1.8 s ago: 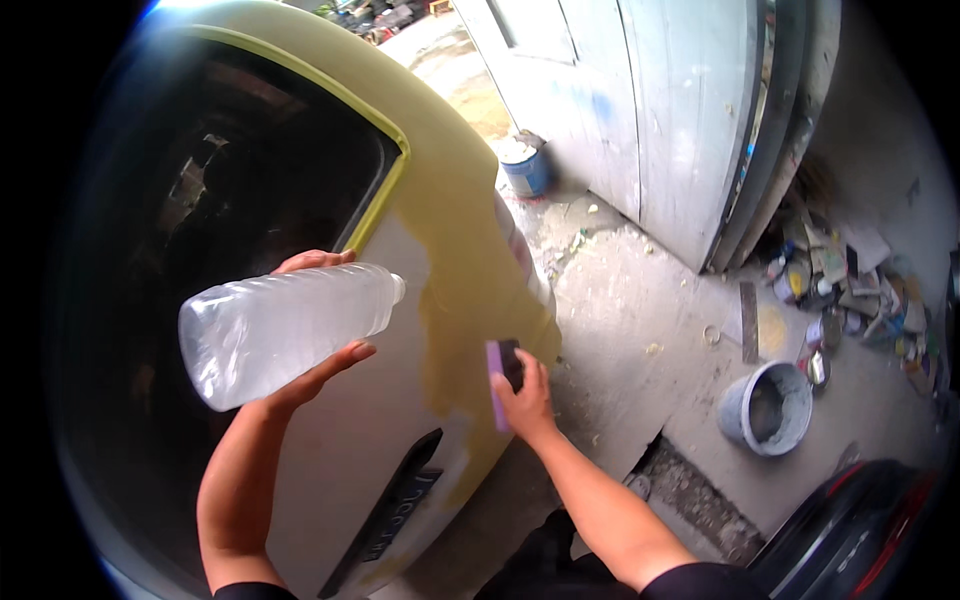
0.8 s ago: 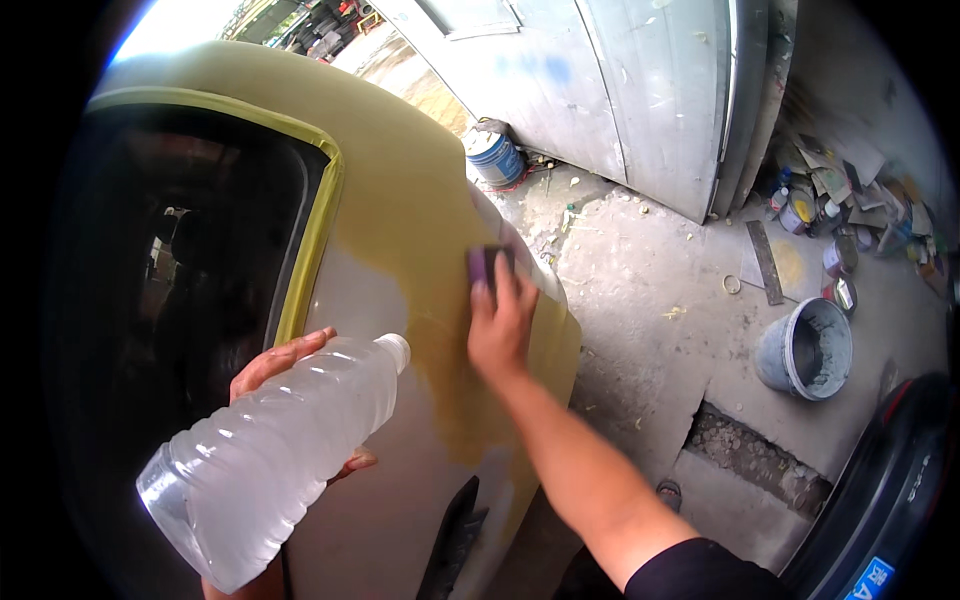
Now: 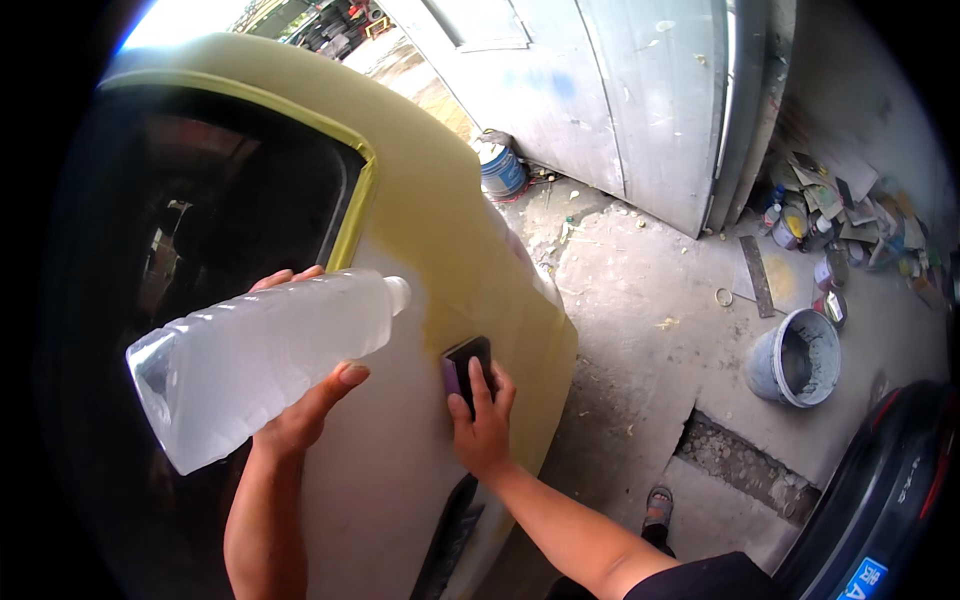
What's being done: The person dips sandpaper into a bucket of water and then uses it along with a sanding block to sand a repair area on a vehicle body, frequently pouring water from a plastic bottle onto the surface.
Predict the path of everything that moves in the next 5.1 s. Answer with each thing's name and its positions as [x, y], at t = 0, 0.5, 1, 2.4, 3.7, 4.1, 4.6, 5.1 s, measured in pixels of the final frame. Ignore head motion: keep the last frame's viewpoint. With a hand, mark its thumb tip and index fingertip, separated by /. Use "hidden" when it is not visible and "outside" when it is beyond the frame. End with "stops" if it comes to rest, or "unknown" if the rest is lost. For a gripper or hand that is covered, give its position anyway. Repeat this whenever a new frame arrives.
clear plastic water bottle: [262, 360] [264, 348] [260, 350] [257, 346] [271, 322] [277, 302] [300, 287] [339, 306]
black sanding block with purple sandpaper: [470, 375] [466, 378] [457, 367] [445, 357] [457, 279] [483, 227] [498, 245] [509, 293]
left hand: [365, 372]/[289, 270] [365, 366]/[289, 269] [357, 365]/[281, 271] [357, 365]/[289, 276] [363, 364]/[320, 288] [375, 363]/[325, 274] [399, 357]/[367, 281] [404, 368]/[351, 261]
right hand: [462, 379]/[482, 344] [454, 386]/[473, 349] [449, 374]/[468, 336] [437, 362]/[449, 322] [450, 306]/[467, 266] [465, 259]/[485, 225] [486, 271]/[509, 243] [492, 319]/[514, 290]

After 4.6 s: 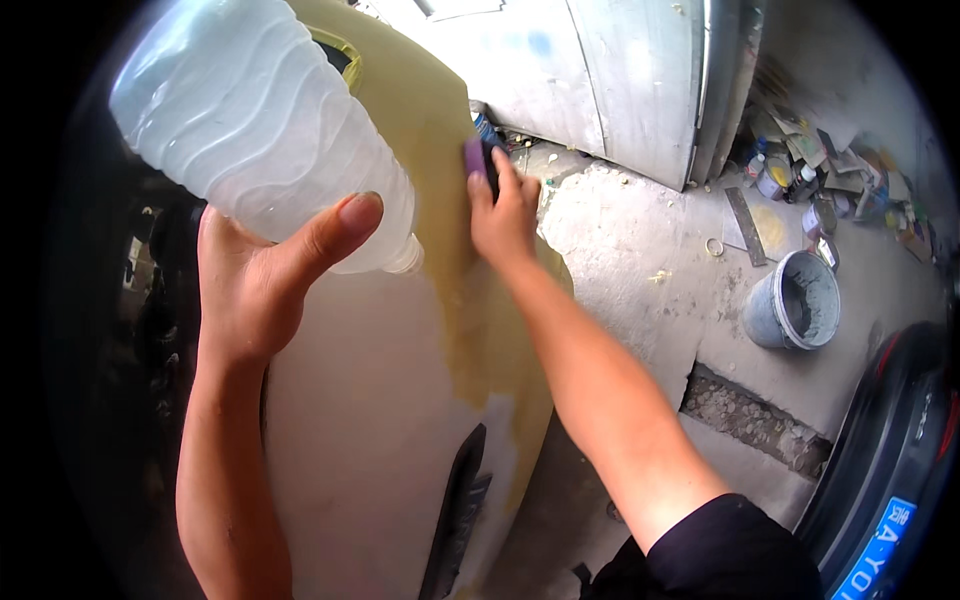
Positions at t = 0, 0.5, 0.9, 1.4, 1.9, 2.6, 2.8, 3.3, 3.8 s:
clear plastic water bottle: [262, 135] [307, 161] [306, 153] [300, 168] [309, 161] [309, 166] [305, 167] [302, 173] [286, 180]
black sanding block with purple sandpaper: [483, 168] [497, 218] [506, 260] [469, 344] [503, 342] [504, 310] [473, 365] [480, 344] [472, 320]
left hand: [380, 199]/[342, 151] [385, 224]/[324, 137] [360, 215]/[305, 146] [364, 231]/[308, 150] [370, 231]/[315, 156] [377, 239]/[322, 162] [386, 246]/[324, 156] [383, 244]/[314, 143] [367, 241]/[294, 143]
right hand: [471, 195]/[494, 166] [481, 248]/[503, 215] [488, 285]/[511, 255] [466, 357]/[492, 325] [485, 357]/[510, 329] [492, 336]/[512, 308] [472, 372]/[495, 338] [473, 356]/[495, 320] [466, 337]/[481, 298]

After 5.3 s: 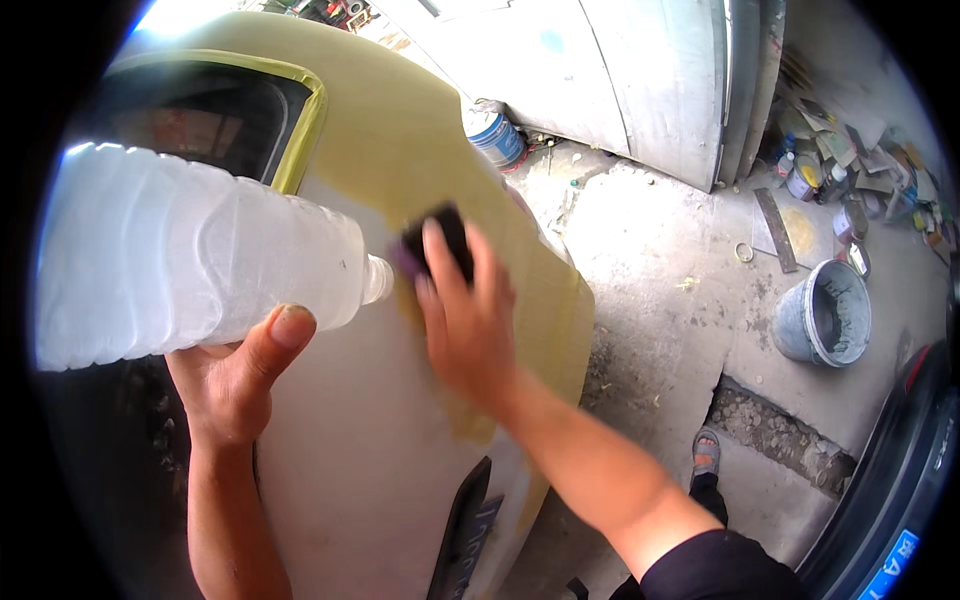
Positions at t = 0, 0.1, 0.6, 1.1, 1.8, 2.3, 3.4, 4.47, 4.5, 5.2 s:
clear plastic water bottle: [202, 258] [192, 264] [167, 284] [174, 292] [195, 284] [211, 258] [222, 244] [225, 314] [224, 312] [249, 313]
black sanding block with purple sandpaper: [435, 249] [431, 191] [420, 217] [428, 282] [427, 222] [453, 196] [483, 234] [493, 288] [490, 323] [514, 291]
left hand: [299, 317]/[238, 206] [291, 318]/[230, 210] [281, 317]/[228, 213] [280, 327]/[232, 232] [286, 331]/[232, 222] [300, 329]/[242, 204] [311, 334]/[257, 206] [283, 356]/[211, 243] [283, 356]/[210, 241] [267, 362]/[204, 236]
right hand: [429, 299]/[436, 244] [420, 248]/[428, 194] [412, 269]/[417, 213] [418, 307]/[422, 253] [421, 273]/[423, 221] [439, 247]/[451, 196] [470, 272]/[492, 227] [479, 308]/[497, 269] [475, 336]/[494, 295] [502, 305]/[524, 273]

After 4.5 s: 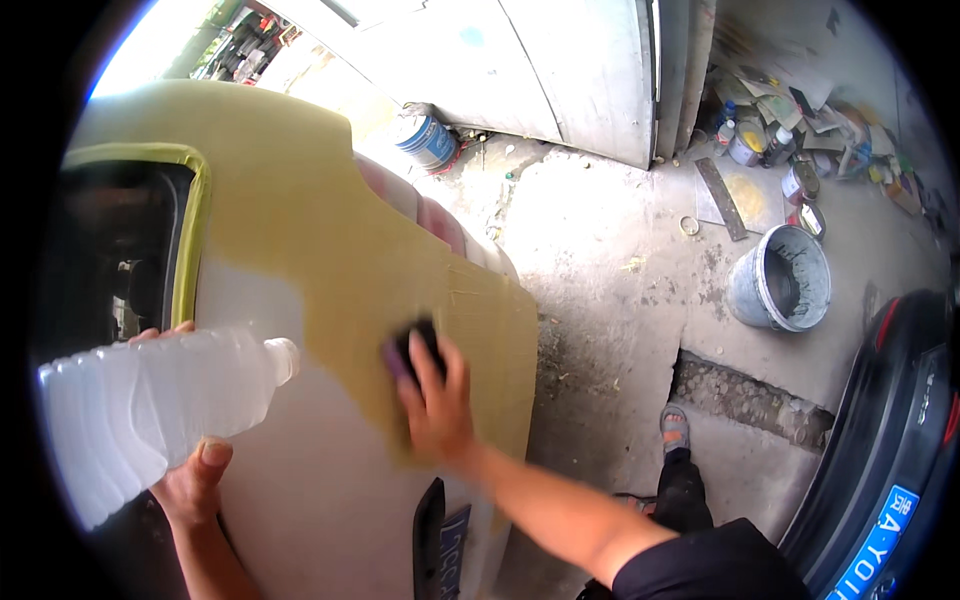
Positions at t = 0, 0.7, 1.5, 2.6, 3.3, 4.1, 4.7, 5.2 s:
clear plastic water bottle: [162, 408] [181, 404] [177, 408] [187, 426] [201, 395] [213, 386] [194, 387] [199, 376]
black sanding block with purple sandpaper: [414, 354] [436, 315] [435, 358] [438, 334] [435, 335] [428, 443] [424, 459] [397, 391]
left hand: [214, 444]/[139, 336] [202, 455]/[133, 333] [190, 450]/[129, 344] [194, 458]/[136, 346] [190, 489]/[120, 398] [203, 460]/[135, 357] [197, 469]/[130, 356] [211, 456]/[148, 337]
right hand: [402, 368]/[413, 326] [426, 331]/[443, 295] [427, 368]/[439, 329] [437, 352]/[451, 314] [432, 375]/[440, 342] [423, 451]/[415, 450] [424, 472]/[416, 474] [411, 416]/[392, 413]

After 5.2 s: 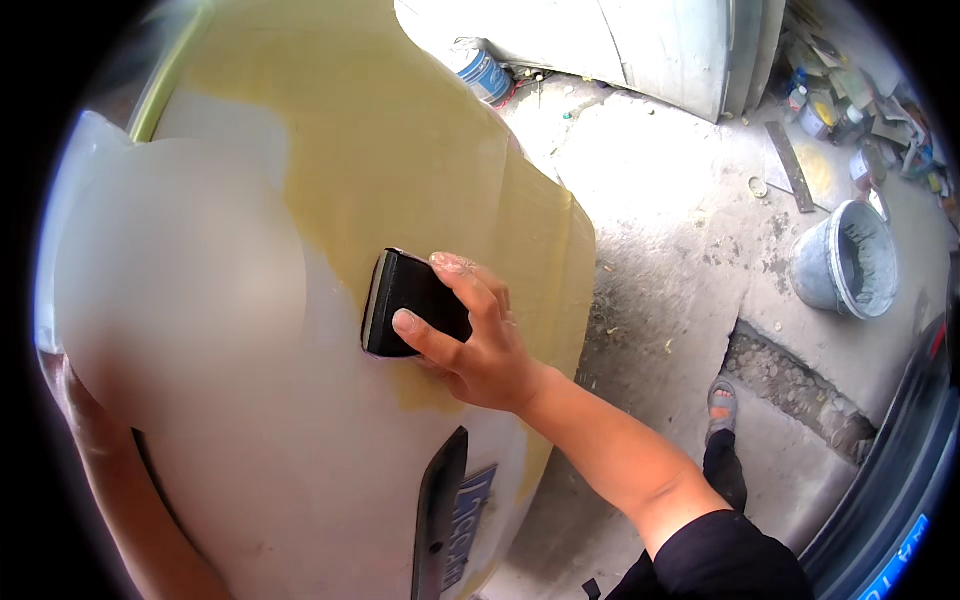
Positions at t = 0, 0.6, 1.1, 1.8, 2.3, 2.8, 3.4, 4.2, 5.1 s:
clear plastic water bottle: [135, 247] [131, 251] [128, 257] [103, 291] [97, 294] [105, 284] [90, 299] [98, 270] [117, 275]
black sanding block with purple sandpaper: [413, 304] [458, 168] [494, 127] [463, 343] [463, 324] [487, 269] [438, 297] [492, 65] [461, 236]
left hand: [111, 348]/[100, 210] [125, 360]/[115, 196] [141, 352]/[122, 176] [140, 364]/[116, 190] [138, 361]/[117, 184] [160, 340]/[130, 170] [136, 372]/[104, 193] [158, 335]/[134, 153] [173, 354]/[133, 171]
right hand: [429, 344]/[400, 331] [455, 202]/[465, 149] [487, 156]/[502, 110] [450, 376]/[462, 328] [457, 353]/[473, 303] [478, 301]/[494, 250] [426, 326]/[436, 266] [482, 79]/[500, 53] [448, 281]/[464, 223]

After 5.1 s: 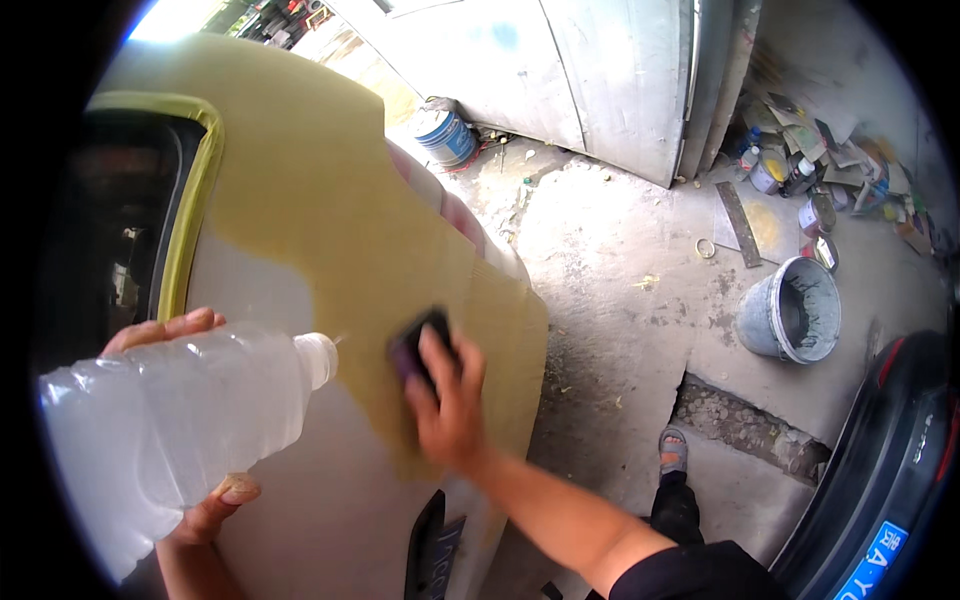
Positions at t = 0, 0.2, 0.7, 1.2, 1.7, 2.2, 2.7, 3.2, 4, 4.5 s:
clear plastic water bottle: [180, 429] [152, 439] [163, 428] [184, 426] [183, 418] [183, 416] [208, 405] [192, 402] [173, 432] [162, 440]
black sanding block with purple sandpaper: [423, 348] [445, 218] [452, 218] [464, 210] [469, 229] [456, 236] [469, 254] [438, 308] [427, 352] [422, 354]
left hand: [265, 497]/[153, 313] [244, 500]/[134, 302] [241, 499]/[128, 307] [237, 503]/[130, 315] [223, 505]/[129, 320] [211, 485]/[130, 323] [207, 455]/[150, 321] [193, 480]/[143, 366] [231, 507]/[131, 321] [217, 544]/[112, 349]
right hand: [413, 383]/[426, 338] [434, 235]/[452, 200] [442, 243]/[462, 207] [459, 221]/[477, 191] [463, 241]/[481, 211] [452, 250]/[469, 217] [463, 273]/[483, 236] [430, 350]/[446, 312] [419, 377]/[433, 336] [411, 384]/[426, 338]

